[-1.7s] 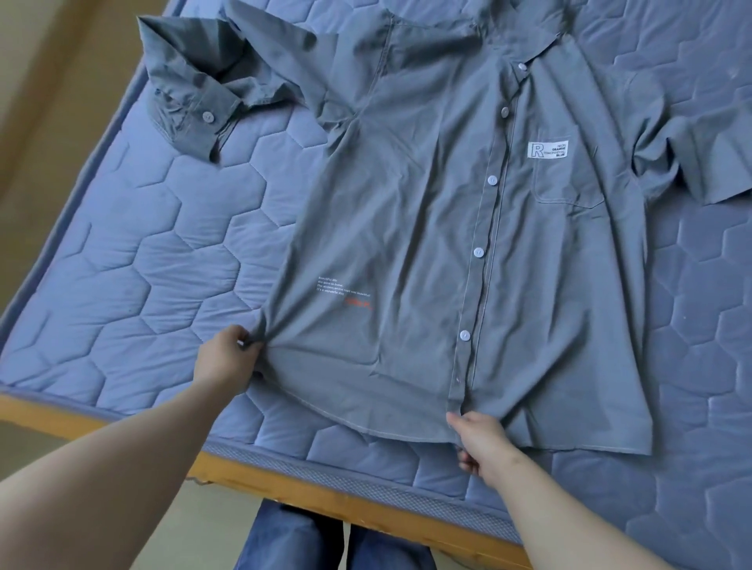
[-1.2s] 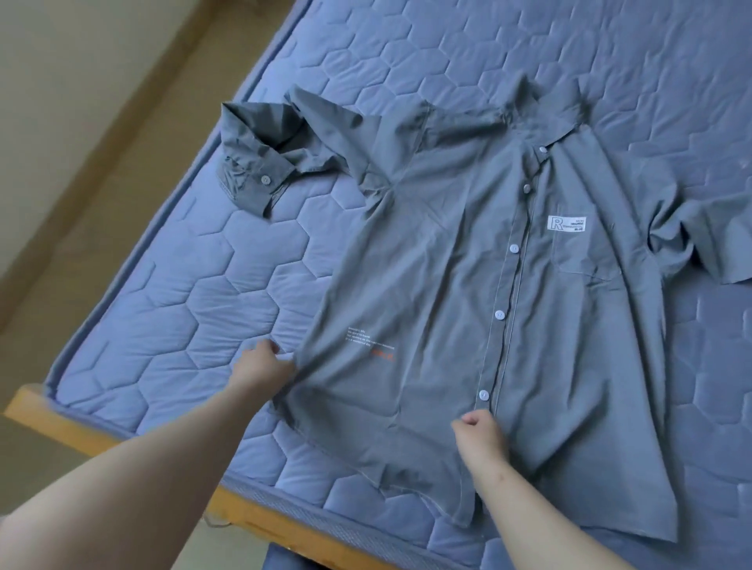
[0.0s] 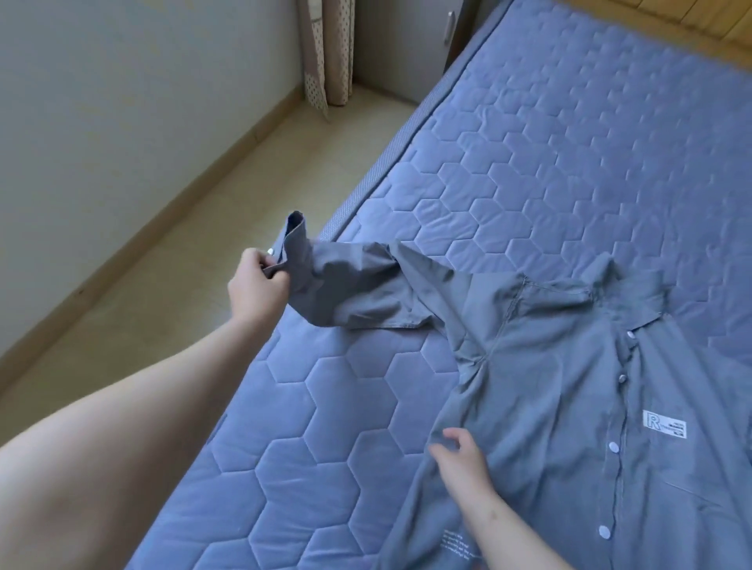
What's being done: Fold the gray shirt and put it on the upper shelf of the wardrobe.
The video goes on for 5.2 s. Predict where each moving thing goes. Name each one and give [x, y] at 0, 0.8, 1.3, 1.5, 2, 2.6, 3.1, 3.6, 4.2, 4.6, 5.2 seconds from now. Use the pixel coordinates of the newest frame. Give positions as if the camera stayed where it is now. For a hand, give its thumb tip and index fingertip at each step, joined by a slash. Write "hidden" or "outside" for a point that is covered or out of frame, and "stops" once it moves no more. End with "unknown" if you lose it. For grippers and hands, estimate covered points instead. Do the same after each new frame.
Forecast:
gray button-up shirt: [582, 452] [688, 516] outside outside [672, 493] [621, 454] [696, 499] [634, 492] [623, 472] [633, 476] [663, 493]
left hand: [274, 276]/[279, 267] [320, 194]/[339, 180] outside outside outside/[730, 460] [692, 461]/[643, 425] [651, 408]/[674, 422] [607, 431]/[593, 431] [627, 392]/[613, 362] [661, 391]/[638, 402] [573, 415]/[593, 406]
right hand: [429, 448]/[436, 435] [497, 468]/[507, 464] outside outside outside outside outside/[734, 515] [738, 540]/[722, 525] [712, 452]/[710, 416] [741, 448]/[739, 447] outside

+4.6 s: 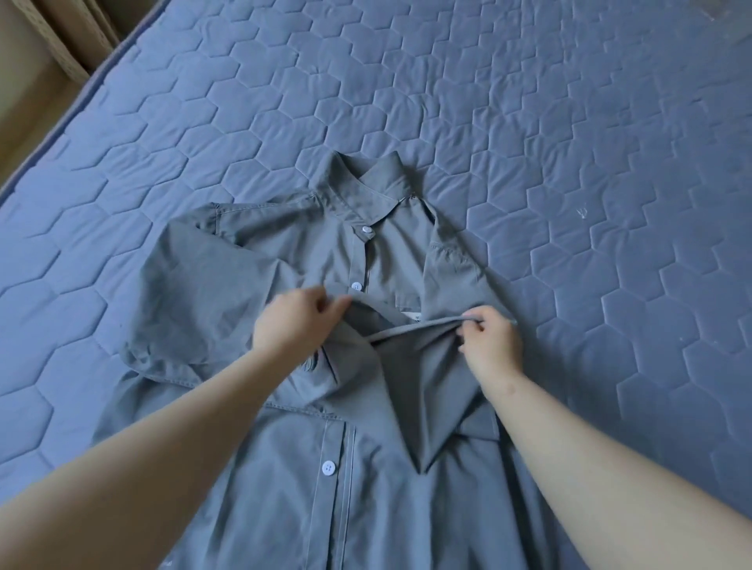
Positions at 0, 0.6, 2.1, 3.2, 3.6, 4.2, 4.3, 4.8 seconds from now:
gray button-up shirt: [335, 400] [341, 412] [335, 374] [332, 376] [336, 383] [334, 388] [334, 392] [328, 388]
left hand: [345, 290]/[324, 313] [231, 356]/[227, 339] [291, 335]/[283, 309] [249, 325]/[244, 305] [180, 329]/[141, 333] [218, 333]/[198, 344] [220, 325]/[197, 339] [87, 307]/[96, 295]
right hand: [470, 323]/[458, 323] [547, 382]/[553, 398] [442, 288]/[432, 285] [407, 332]/[414, 322] [385, 371]/[386, 369] [376, 379]/[378, 368] [375, 382]/[378, 369] [365, 385]/[369, 358]

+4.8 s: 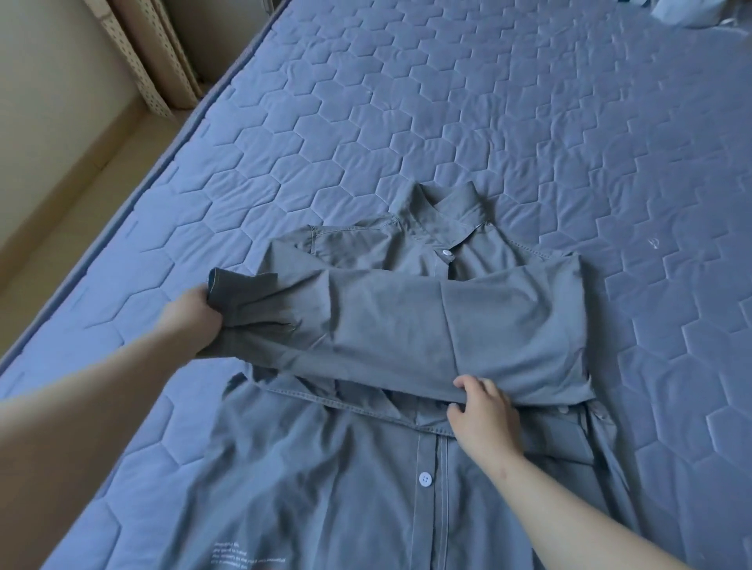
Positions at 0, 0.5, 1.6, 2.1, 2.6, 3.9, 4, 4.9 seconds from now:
gray button-up shirt: [423, 400] [415, 404] [423, 409] [418, 463] [421, 486] [453, 512] [456, 462] [430, 374]
left hand: [213, 313]/[217, 303] [251, 328]/[259, 318] [335, 390]/[344, 347] outside outside [352, 409]/[365, 402] [362, 310]/[378, 306] [320, 508]/[367, 437]
right hand: [456, 399]/[456, 374] [542, 402]/[544, 365] [527, 433]/[535, 405] outside outside [600, 504]/[565, 472] [607, 370]/[585, 356] [514, 457]/[482, 417]

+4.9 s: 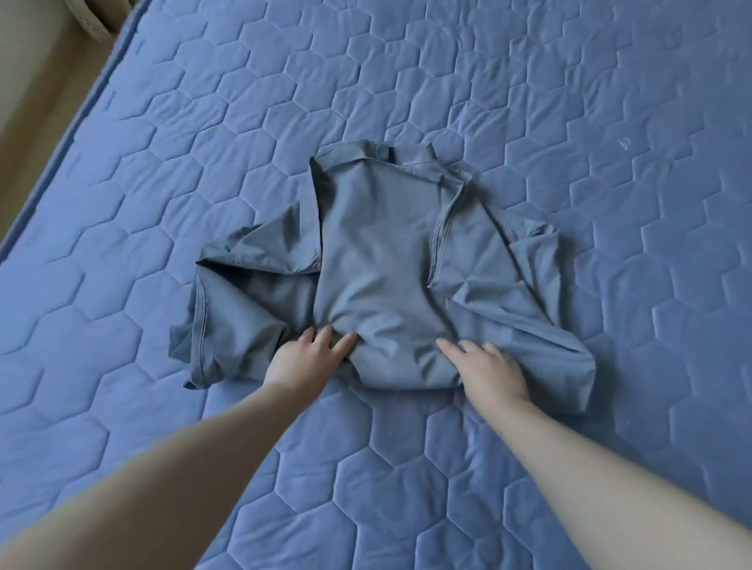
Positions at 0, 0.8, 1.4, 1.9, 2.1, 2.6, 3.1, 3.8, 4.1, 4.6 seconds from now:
gray button-up shirt: [388, 288] [395, 446] [430, 453] [395, 448] [379, 441] [355, 449] [368, 474] [363, 476] [358, 471] [369, 461]
left hand: [289, 410]/[332, 350] [374, 488]/[358, 468] [345, 466]/[343, 434] [226, 389]/[245, 370] [180, 348]/[184, 353] [173, 546]/outside outside [167, 469]/[128, 424] [309, 378]/[307, 320] [360, 288]/[363, 267]
right hand: [465, 355]/[438, 324] [530, 530]/[510, 480] [553, 441]/[569, 404] [334, 456]/[331, 448] [327, 453]/[326, 445] [316, 541]/[318, 521] outside outside [403, 545]/[402, 556] [419, 542]/[420, 560]

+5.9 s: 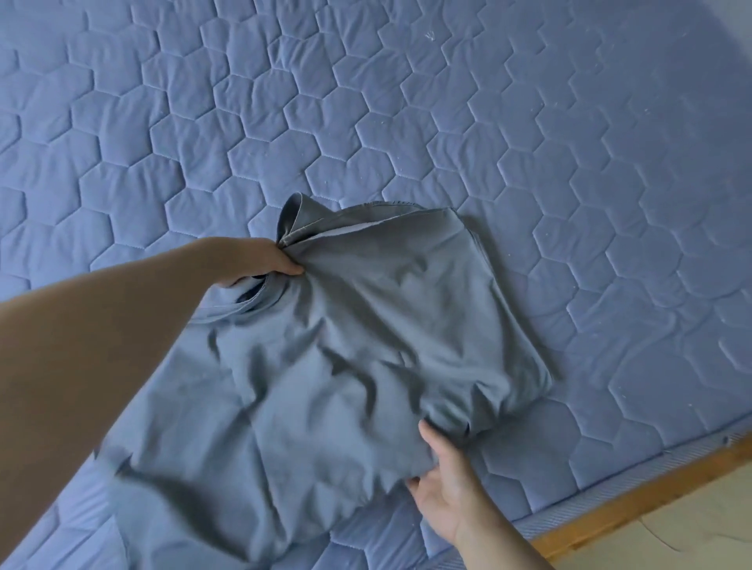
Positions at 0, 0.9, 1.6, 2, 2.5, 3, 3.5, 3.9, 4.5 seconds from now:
gray button-up shirt: [335, 376] [300, 320] [324, 390] [341, 385] [359, 384] outside hidden hidden hidden
left hand: [303, 271]/[300, 273] [112, 343]/[136, 350] [186, 404]/[169, 387] [282, 378]/[259, 374] [268, 356]/[267, 354] [448, 492]/[429, 462] unknown
right hand: [411, 420]/[402, 410] [473, 362]/[472, 350] [441, 391]/[449, 391] [410, 369]/[421, 378] [437, 362]/[446, 359] outside/[744, 544] unknown

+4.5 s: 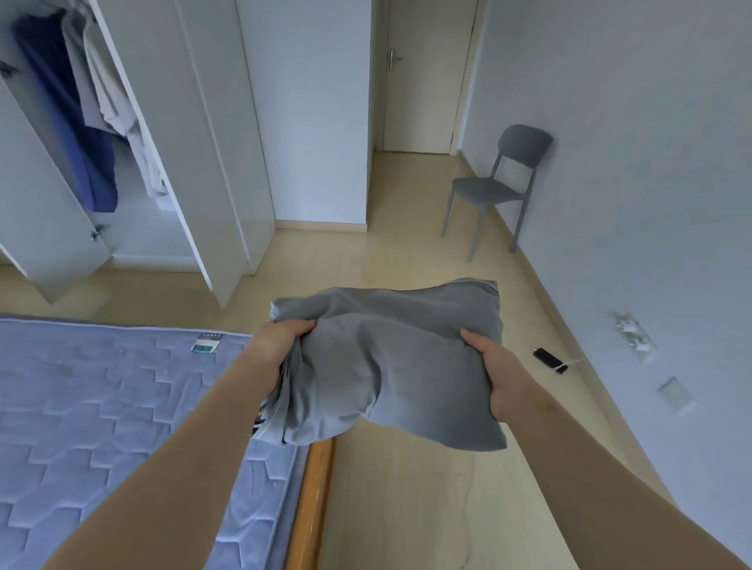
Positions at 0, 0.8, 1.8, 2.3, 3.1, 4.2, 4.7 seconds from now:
gray button-up shirt: [388, 364] [370, 178] [235, 117] [138, 122] outside outside hidden
left hand: [318, 318]/[316, 322] [330, 157]/[331, 164] [192, 107]/[191, 115] [85, 116]/[90, 124] outside outside unknown
right hand: [452, 326]/[450, 337] [403, 154]/[401, 166] [252, 84]/[249, 95] [142, 89]/[143, 95] outside outside unknown

